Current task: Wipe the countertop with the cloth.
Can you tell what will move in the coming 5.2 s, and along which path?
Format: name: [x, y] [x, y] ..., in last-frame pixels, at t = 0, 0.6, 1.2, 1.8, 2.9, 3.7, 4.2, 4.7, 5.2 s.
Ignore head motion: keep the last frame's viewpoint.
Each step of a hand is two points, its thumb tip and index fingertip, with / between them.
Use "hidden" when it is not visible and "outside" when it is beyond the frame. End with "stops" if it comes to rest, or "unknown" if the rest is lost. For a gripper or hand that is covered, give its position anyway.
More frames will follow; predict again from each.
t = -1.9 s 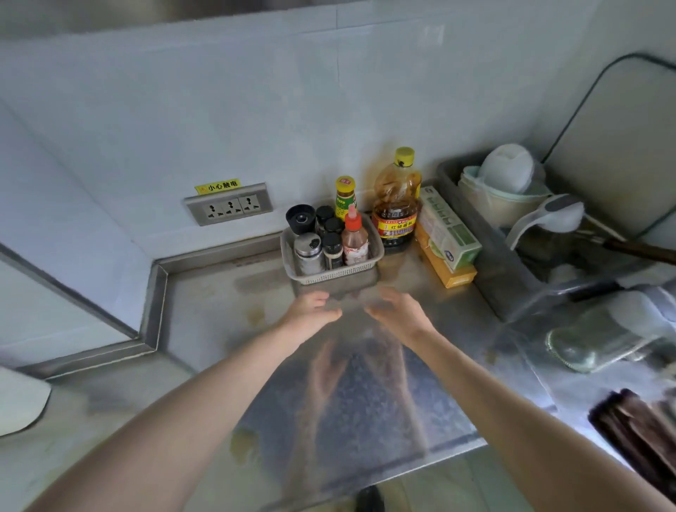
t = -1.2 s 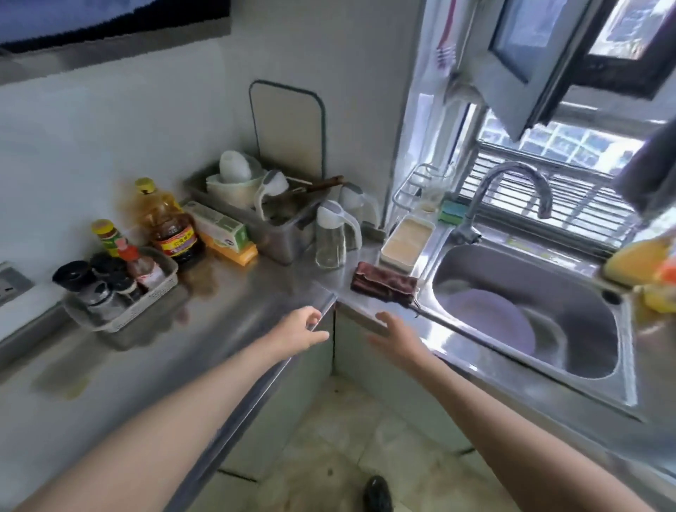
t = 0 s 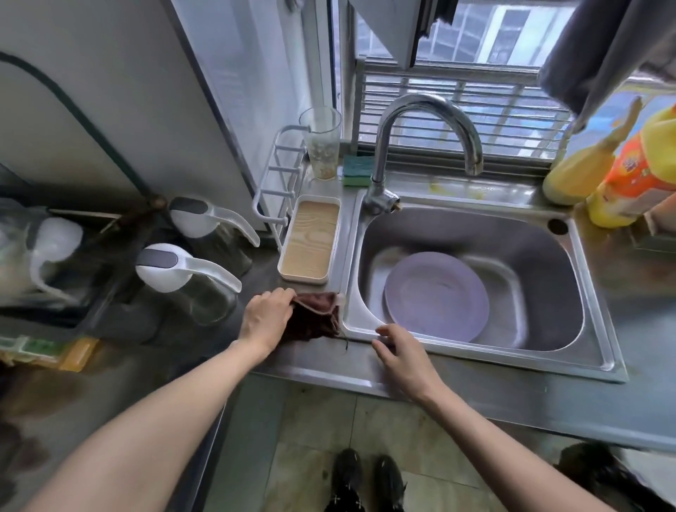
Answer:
dark brown cloth: [307, 316] [360, 318] [592, 405] outside outside outside [668, 322] [630, 293] [627, 280]
left hand: [288, 310]/[287, 302] [406, 291]/[408, 298] [596, 367]/[590, 369] outside outside [663, 315]/[585, 277] [649, 320]/[589, 278] [624, 333]/[589, 282] [605, 361]/[582, 309]
right hand: [373, 340]/[375, 329] [391, 336]/[389, 276] [649, 398]/[653, 394] outside outside outside [662, 342]/[642, 317] [612, 297]/[604, 273] [603, 274]/[602, 252]

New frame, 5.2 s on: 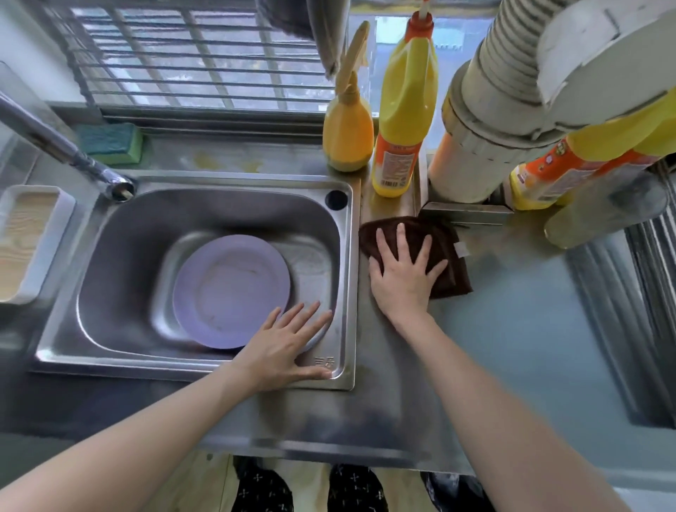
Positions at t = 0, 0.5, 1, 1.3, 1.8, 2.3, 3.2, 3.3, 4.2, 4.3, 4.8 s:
dark brown cloth: [414, 257] [469, 335] [405, 389] [423, 391] [513, 420] [602, 447] [661, 476] [606, 465] [424, 413] [408, 413] [378, 370]
left hand: [332, 369]/[331, 304] [328, 438]/[318, 347] [312, 466]/[281, 380] [314, 495]/[296, 370] [341, 485]/[333, 364] [420, 511]/[408, 376] outside/[449, 373] [470, 504]/[448, 379] [279, 455]/[241, 374] [276, 458]/[243, 375] [214, 467]/[180, 378]
right hand: [369, 258]/[376, 229] [427, 346]/[425, 311] [380, 444]/[361, 406] [362, 421]/[367, 381] [458, 421]/[470, 388] [555, 453]/[572, 418] [598, 460]/[615, 439] [533, 451]/[552, 428] [383, 404]/[382, 364] [366, 425]/[359, 380] [333, 365]/[329, 343]

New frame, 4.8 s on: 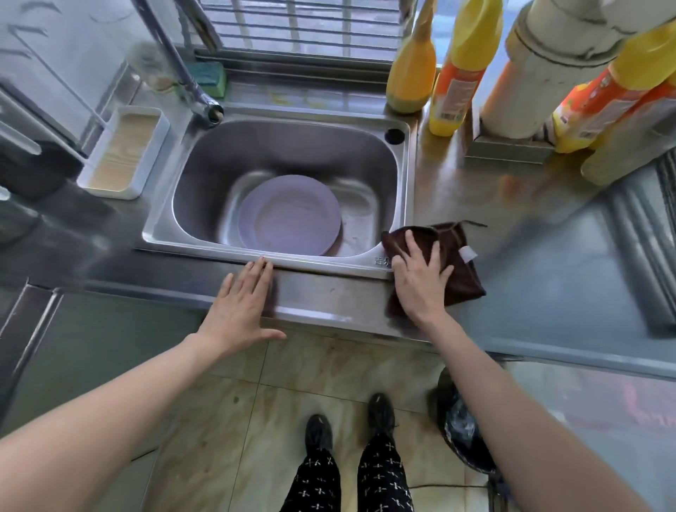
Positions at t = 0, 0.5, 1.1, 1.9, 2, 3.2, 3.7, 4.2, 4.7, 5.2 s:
dark brown cloth: [433, 264] [408, 293] [344, 293] [341, 279] [346, 276] [184, 263] [201, 264] [124, 256] [246, 279] [409, 266]
left hand: [291, 330]/[267, 256] [234, 301]/[158, 275] [234, 301]/[163, 276] [197, 301]/[126, 272] [187, 302]/[122, 272] [80, 309]/[71, 265] [44, 298]/[51, 259] [43, 322]/[51, 281] [120, 263]/[137, 222] [258, 238]/[268, 204]
right hand: [395, 256]/[388, 246] [374, 316]/[377, 285] [305, 315]/[316, 290] [299, 290]/[304, 261] [298, 277]/[314, 251] [131, 280]/[148, 257] [158, 263]/[183, 239] [77, 298]/[86, 278] [213, 304]/[226, 279] [376, 281]/[388, 265]

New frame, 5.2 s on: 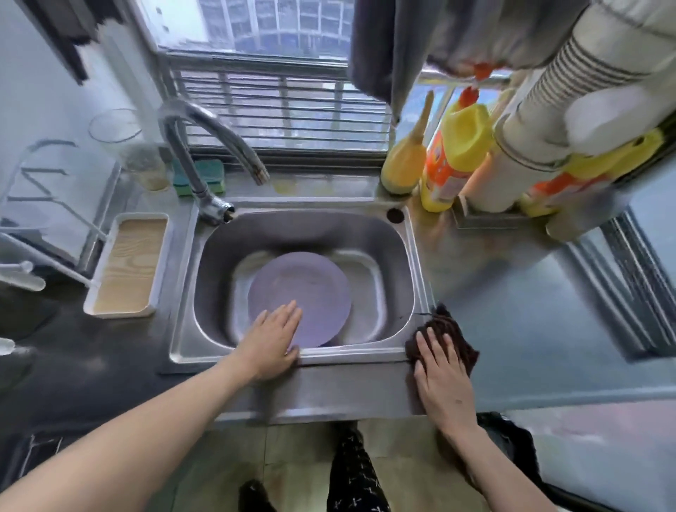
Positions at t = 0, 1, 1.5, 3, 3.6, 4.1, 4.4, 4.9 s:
dark brown cloth: [443, 342] [375, 209] [330, 193] [327, 189] [350, 192] [347, 208] [345, 243] [242, 381]
left hand: [299, 340]/[301, 302] [293, 230]/[280, 196] [329, 203]/[324, 196] [360, 197]/[352, 180] [366, 205]/[362, 206] [331, 181]/[343, 186] [346, 232]/[340, 227] [210, 354]/[212, 373]
right hand: [418, 362]/[419, 341] [336, 194]/[337, 194] [373, 207]/[368, 199] [377, 211]/[374, 189] [392, 226]/[388, 206] [369, 184]/[353, 201] [340, 226]/[345, 226] [231, 342]/[239, 329]

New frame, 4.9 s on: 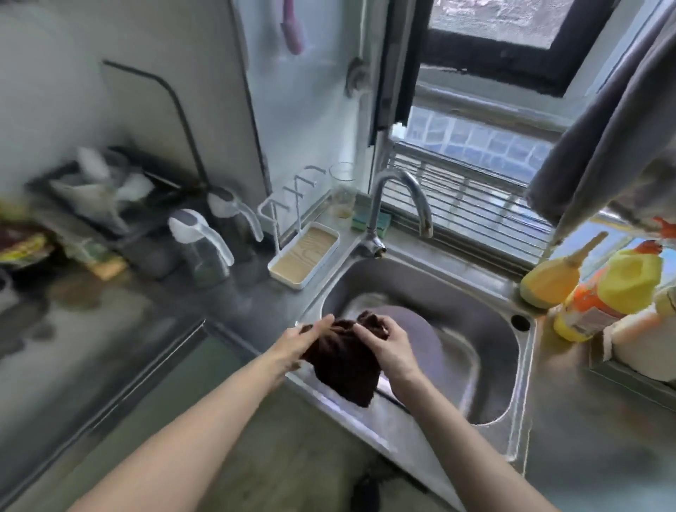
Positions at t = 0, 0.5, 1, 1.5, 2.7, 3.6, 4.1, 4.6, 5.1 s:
dark brown cloth: [344, 357] [179, 402] [146, 350] [123, 318] [142, 336] [108, 370] [87, 376] [50, 361] [1, 354]
left hand: [339, 323]/[330, 338] [150, 384]/[144, 371] [89, 349]/[83, 342] [97, 316]/[92, 310] [114, 396]/[55, 369] [64, 411]/outside [71, 428]/outside outside [0, 422]/outside
right hand: [352, 326]/[359, 322] [178, 409]/[186, 370] [166, 326]/[168, 320] [133, 292]/[151, 287] [119, 366]/[117, 347] [94, 407]/[91, 391] [68, 414]/[64, 398] [26, 396]/[23, 378] outside

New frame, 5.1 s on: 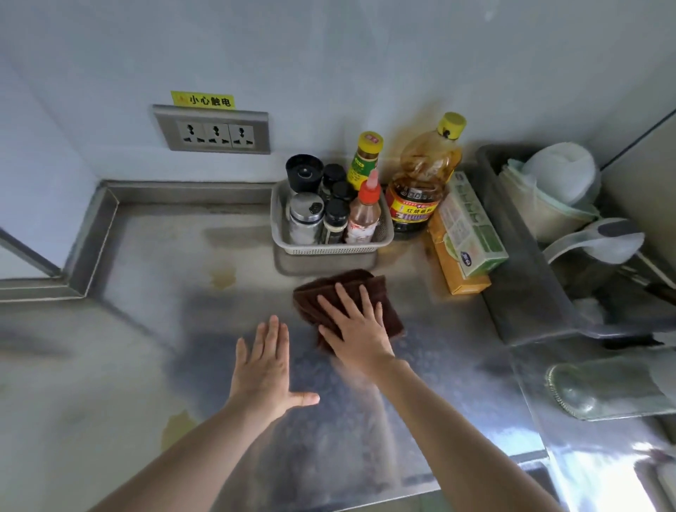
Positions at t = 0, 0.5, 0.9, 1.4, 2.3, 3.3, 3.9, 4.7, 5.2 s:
dark brown cloth: [348, 307] [298, 309] [271, 286] [238, 245] [170, 262] [198, 306] [236, 357] [242, 489] [224, 447]
left hand: [321, 390]/[281, 317] [170, 355]/[111, 325] [150, 386]/[76, 331] [149, 385]/[77, 331] [148, 384]/[75, 329] [130, 383]/[63, 337] [105, 467]/[60, 413] outside/[31, 471] outside
right hand: [323, 321]/[323, 290] [264, 321]/[267, 292] [238, 294]/[243, 266] [202, 250]/[211, 228] [159, 283]/[137, 265] [186, 343]/[175, 325] [215, 387]/[204, 353] [189, 497]/[213, 444] [170, 455]/[195, 406]

